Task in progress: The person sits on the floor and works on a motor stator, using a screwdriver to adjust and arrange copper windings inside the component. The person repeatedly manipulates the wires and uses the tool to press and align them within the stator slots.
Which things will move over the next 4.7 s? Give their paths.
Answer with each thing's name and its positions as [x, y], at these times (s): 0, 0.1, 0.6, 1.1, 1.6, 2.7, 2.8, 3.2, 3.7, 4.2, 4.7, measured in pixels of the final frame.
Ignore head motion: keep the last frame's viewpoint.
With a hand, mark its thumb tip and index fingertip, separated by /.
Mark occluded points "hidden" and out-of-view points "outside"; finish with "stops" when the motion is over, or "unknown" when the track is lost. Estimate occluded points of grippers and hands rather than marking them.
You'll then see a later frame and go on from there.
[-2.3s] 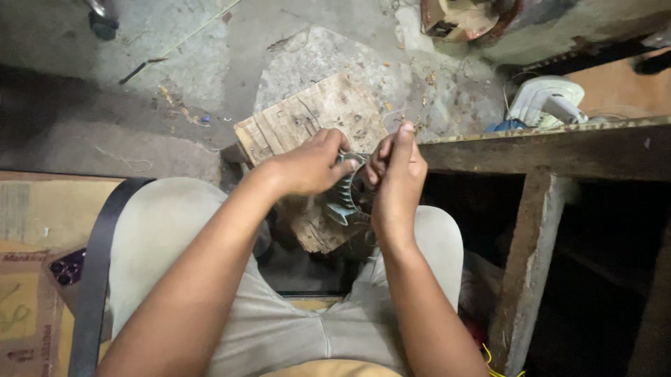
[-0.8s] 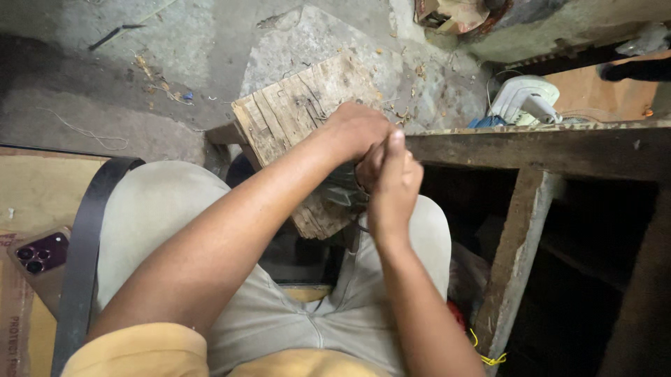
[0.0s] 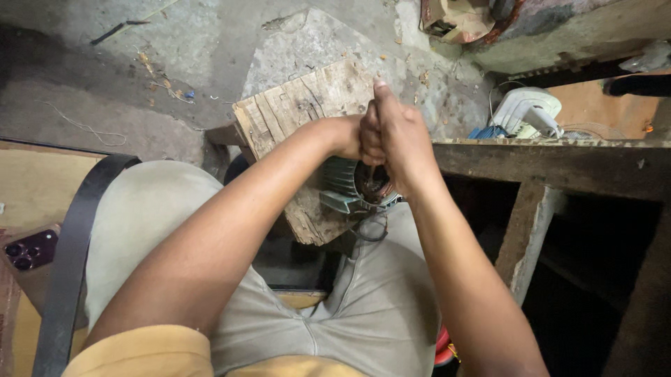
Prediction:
finned motor stator with copper windings: [362, 183] [361, 183] [358, 185] [366, 180] [370, 178] [374, 172] stops
yellow-handled screwdriver: [373, 170] [371, 172] [379, 182] [387, 191] [432, 180] [404, 170] [405, 171] [406, 177] [384, 179] stops
left hand: [379, 154]/[376, 148] [391, 150]/[382, 146] [378, 155]/[378, 152] [403, 162]/[394, 153] [402, 116]/[396, 132] [371, 146]/[362, 137] [373, 139]/[365, 130] [367, 149]/[363, 134] [380, 134]/[370, 128] [396, 118]/[393, 116] [381, 121]/[377, 114]
right hand: [384, 82]/[382, 126] [386, 86]/[385, 131] [426, 110]/[410, 151] [449, 167]/[423, 203] [530, 162]/[492, 192] [386, 160]/[397, 149] [386, 159]/[398, 147] [385, 169]/[394, 162] [370, 173]/[379, 165] [373, 170]/[380, 164] [375, 167]/[381, 166]

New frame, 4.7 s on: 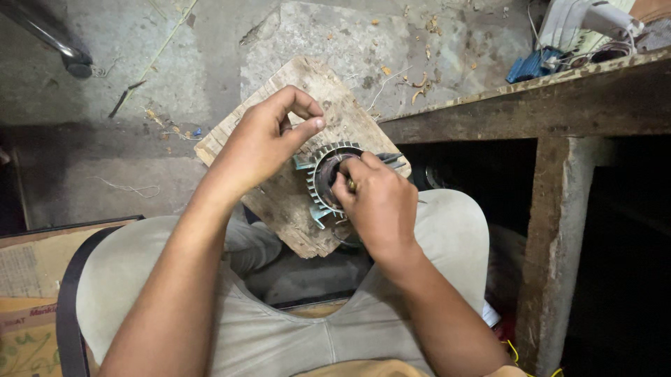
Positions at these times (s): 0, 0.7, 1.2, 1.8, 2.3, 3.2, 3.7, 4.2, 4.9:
finned motor stator with copper windings: [332, 180] [332, 180] [332, 180] [332, 180] [332, 180] [332, 180] [339, 181] [313, 206] [315, 205]
yellow-handled screwdriver: [351, 184] [353, 184] [354, 184] [355, 182] [357, 180] [411, 166] [397, 152] [367, 186] [360, 188]
left hand: [321, 125]/[317, 116] [321, 127]/[314, 118] [317, 129]/[310, 119] [317, 115]/[316, 100] [319, 123]/[318, 108] [326, 157]/[323, 132] [321, 187]/[299, 141] [306, 176]/[298, 130] [312, 172]/[307, 142]
right hand: [338, 175]/[345, 172] [336, 175]/[346, 173] [339, 177]/[351, 174] [337, 176]/[344, 171] [336, 164]/[338, 155] [457, 129]/[416, 133] [370, 138]/[364, 124] [344, 191]/[352, 182] [365, 196]/[359, 181]

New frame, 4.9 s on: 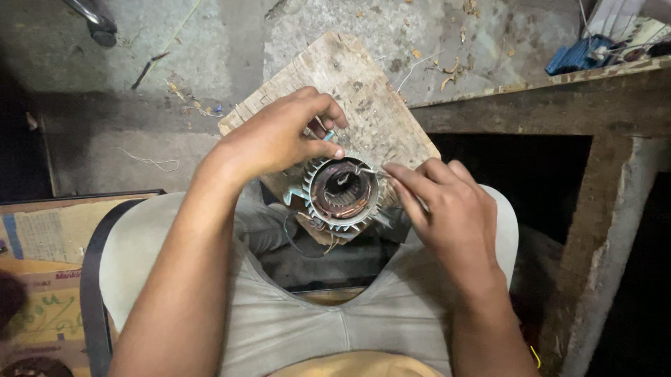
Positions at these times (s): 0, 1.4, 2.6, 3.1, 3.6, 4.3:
yellow-handled screwdriver: [390, 177] [399, 183] [400, 196] stops
right hand: [394, 186]/[389, 169] [382, 182]/[395, 175] [383, 188]/[401, 194] [389, 187]/[406, 193] [383, 186]/[398, 188] [383, 189]/[396, 192]

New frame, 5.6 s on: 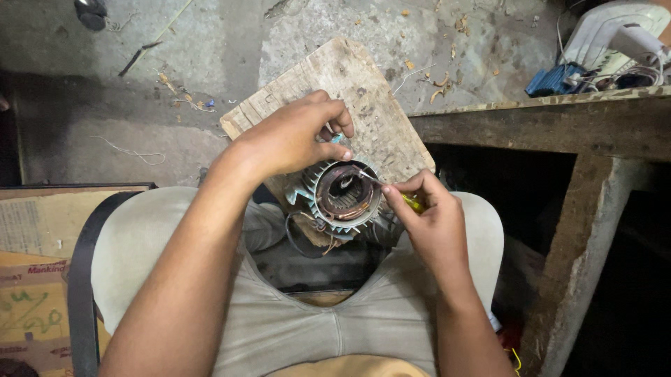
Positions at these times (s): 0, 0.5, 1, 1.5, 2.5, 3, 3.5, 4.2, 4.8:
yellow-handled screwdriver: [405, 198] [401, 205] [407, 200] [400, 198] [397, 204] [404, 202] [399, 198] [368, 190] [374, 192]
right hand: [387, 190]/[396, 194] [384, 188]/[393, 193] [389, 191]/[399, 195] [383, 188]/[393, 191] [383, 188]/[394, 197] [386, 186]/[395, 189] [390, 202]/[394, 190] [358, 193]/[364, 178] [364, 191]/[359, 177]

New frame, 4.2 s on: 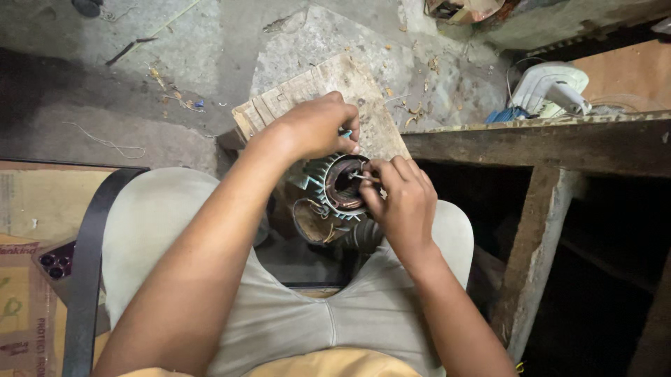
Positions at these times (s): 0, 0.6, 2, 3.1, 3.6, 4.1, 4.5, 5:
yellow-handled screwdriver: [375, 180] [381, 181] [421, 191] [441, 205] [478, 206] [558, 181] [469, 163] [412, 182]
thin strand of binding string: hidden hidden [383, 181] [386, 185] [409, 186] [467, 182] [437, 158] [398, 129]
left hand: [351, 151]/[349, 136] [351, 151]/[349, 136] [353, 155]/[353, 141] [355, 156]/[353, 148] stops
right hand: [365, 183]/[373, 169] [371, 181]/[371, 167] [390, 199]/[395, 205] [414, 204]/[407, 214] [456, 201]/[433, 212] [530, 170]/[518, 160] [460, 158]/[463, 120] [393, 171]/[396, 153]

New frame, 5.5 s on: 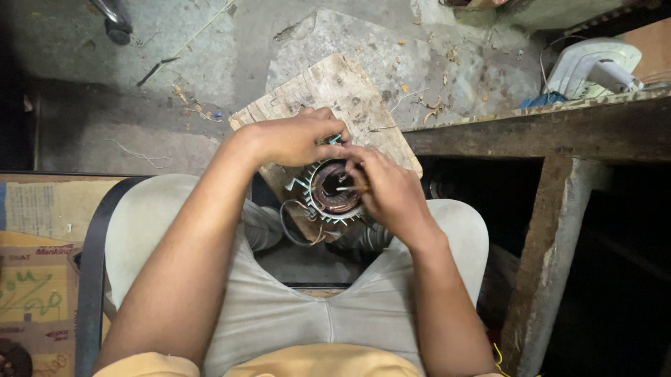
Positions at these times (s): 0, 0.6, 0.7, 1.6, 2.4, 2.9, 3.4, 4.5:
yellow-handled screwdriver: [359, 188] [382, 177] [409, 164] [397, 163] [379, 192] [422, 189] [485, 171] [350, 187]
left hand: [341, 157]/[342, 146] [342, 158]/[346, 147] [341, 157]/[345, 146] [352, 166]/[345, 151] [365, 139]/[373, 157] [364, 169]/[372, 161] [374, 134]/[374, 136] [352, 112]/[350, 103]
right hand: [363, 179]/[352, 150] [365, 167]/[363, 150] [371, 162]/[371, 141] [368, 155]/[376, 149] [350, 189]/[358, 174] [398, 178]/[383, 179] [499, 158]/[473, 169] [342, 181]/[344, 173]

